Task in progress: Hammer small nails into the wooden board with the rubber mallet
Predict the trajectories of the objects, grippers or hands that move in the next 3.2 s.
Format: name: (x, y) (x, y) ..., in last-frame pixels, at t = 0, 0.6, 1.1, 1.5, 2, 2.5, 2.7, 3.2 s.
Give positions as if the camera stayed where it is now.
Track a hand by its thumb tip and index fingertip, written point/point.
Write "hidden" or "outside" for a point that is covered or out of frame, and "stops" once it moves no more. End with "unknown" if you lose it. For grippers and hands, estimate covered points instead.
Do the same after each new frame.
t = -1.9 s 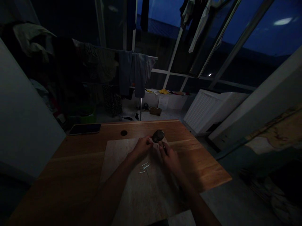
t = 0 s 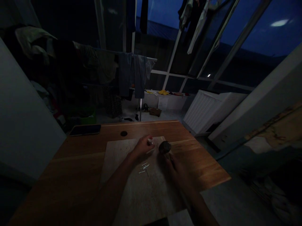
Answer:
black-headed mallet: (173, 168) (173, 172) (173, 172) (173, 172) (174, 172) (169, 170) (162, 161) (158, 159)
left hand: (153, 145)/(153, 139) (143, 167)/(143, 166) (142, 146)/(143, 150) (143, 146)/(144, 150) (146, 146)/(148, 144) (145, 146)/(148, 142) stops
right hand: (167, 159)/(164, 154) (168, 163)/(164, 158) (168, 163)/(164, 158) (168, 163)/(164, 159) (165, 161)/(164, 163) (160, 152)/(159, 158) (154, 145)/(153, 151) (151, 144)/(149, 149)

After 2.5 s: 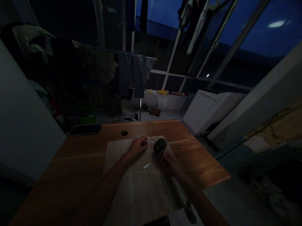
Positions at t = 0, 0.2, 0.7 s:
black-headed mallet: (170, 169) (163, 160) (159, 158)
right hand: (161, 151)/(160, 158) (155, 144)/(154, 150) (152, 144)/(150, 149)

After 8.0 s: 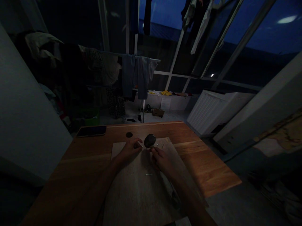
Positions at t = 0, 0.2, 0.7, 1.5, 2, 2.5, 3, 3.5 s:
black-headed mallet: (159, 163) (155, 162) (154, 163) (167, 172) (170, 178) (171, 179) (170, 179) (167, 176)
small metal nail: hidden hidden hidden (146, 167) (149, 167) (134, 149) (137, 149) (138, 149)
left hand: (142, 148)/(143, 144) (142, 148)/(143, 145) (141, 149)/(144, 143) (142, 151)/(141, 150) (145, 168)/(145, 169) (132, 150)/(131, 149) (134, 149)/(136, 150) (137, 149)/(139, 147)
right hand: (150, 147)/(148, 152) (148, 147)/(146, 151) (146, 148)/(144, 154) (157, 154)/(157, 161) (161, 162)/(160, 167) (161, 161)/(161, 169) (161, 161)/(161, 169) (157, 160)/(157, 166)

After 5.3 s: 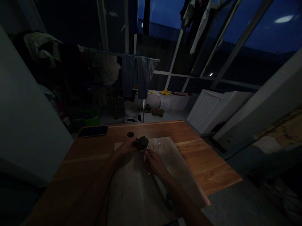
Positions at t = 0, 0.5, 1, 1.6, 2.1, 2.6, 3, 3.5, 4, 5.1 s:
black-headed mallet: (152, 165) (160, 162) (175, 173) (175, 169) (175, 167) (175, 167) (175, 167) (175, 167) (174, 167) (149, 157)
small metal nail: hidden hidden hidden (153, 164) (153, 162) (152, 159) (150, 159) (137, 144) stops
left hand: (139, 149)/(141, 146) (139, 150)/(141, 144) (150, 168)/(147, 160) (145, 176)/(146, 162) (154, 166)/(155, 165) (149, 160)/(151, 158) (146, 160)/(149, 160) (134, 146)/(136, 149) (134, 143)/(135, 147) (136, 144)/(137, 142)
right hand: (143, 150)/(142, 156) (152, 149)/(150, 155) (166, 156)/(163, 160) (166, 153)/(162, 157) (166, 152)/(163, 155) stops

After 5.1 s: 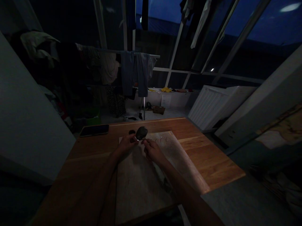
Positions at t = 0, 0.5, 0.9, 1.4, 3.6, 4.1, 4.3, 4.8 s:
black-headed mallet: (151, 154) (148, 157) (156, 159) (171, 167) (168, 167) (145, 156) (145, 158) (153, 164)
left hand: (138, 142)/(138, 140) (137, 143)/(139, 139) (139, 143)/(139, 138) (153, 167)/(154, 164) (133, 144)/(133, 145) (136, 145)/(138, 143) (136, 145)/(136, 144) (134, 145)/(134, 142)
right hand: (142, 139)/(140, 145) (140, 143)/(140, 150) (147, 144)/(145, 149) (162, 152)/(159, 157) (157, 151)/(157, 158) (135, 142)/(136, 148) (136, 143)/(136, 150) (143, 147)/(143, 151)

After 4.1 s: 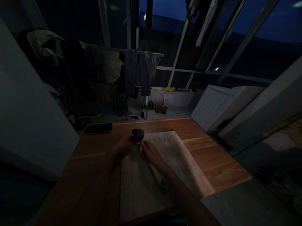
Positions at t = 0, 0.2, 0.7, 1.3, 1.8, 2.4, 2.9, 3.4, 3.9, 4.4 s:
black-headed mallet: (148, 156) (149, 157) (156, 164) (169, 171) (182, 168) stops
pale wooden board: (158, 166) (158, 166) (158, 166) (158, 166) (170, 161) (193, 152) (181, 159) (172, 165) stops
left hand: (140, 144)/(141, 142) (139, 144)/(139, 143) (137, 144)/(137, 141) (131, 166)/(132, 158) (147, 171)/(149, 165) (180, 167)/(180, 158) (160, 165)/(163, 161) (148, 139)/(145, 136) (146, 130)/(145, 131) unknown
right hand: (139, 141)/(139, 148) (139, 142)/(139, 149) (146, 147)/(147, 150) (179, 163)/(176, 162) (202, 168)/(198, 163) (230, 160)/(228, 158) (217, 169)/(216, 163) (189, 130)/(188, 129) (182, 121)/(178, 126) (173, 121)/(171, 127)

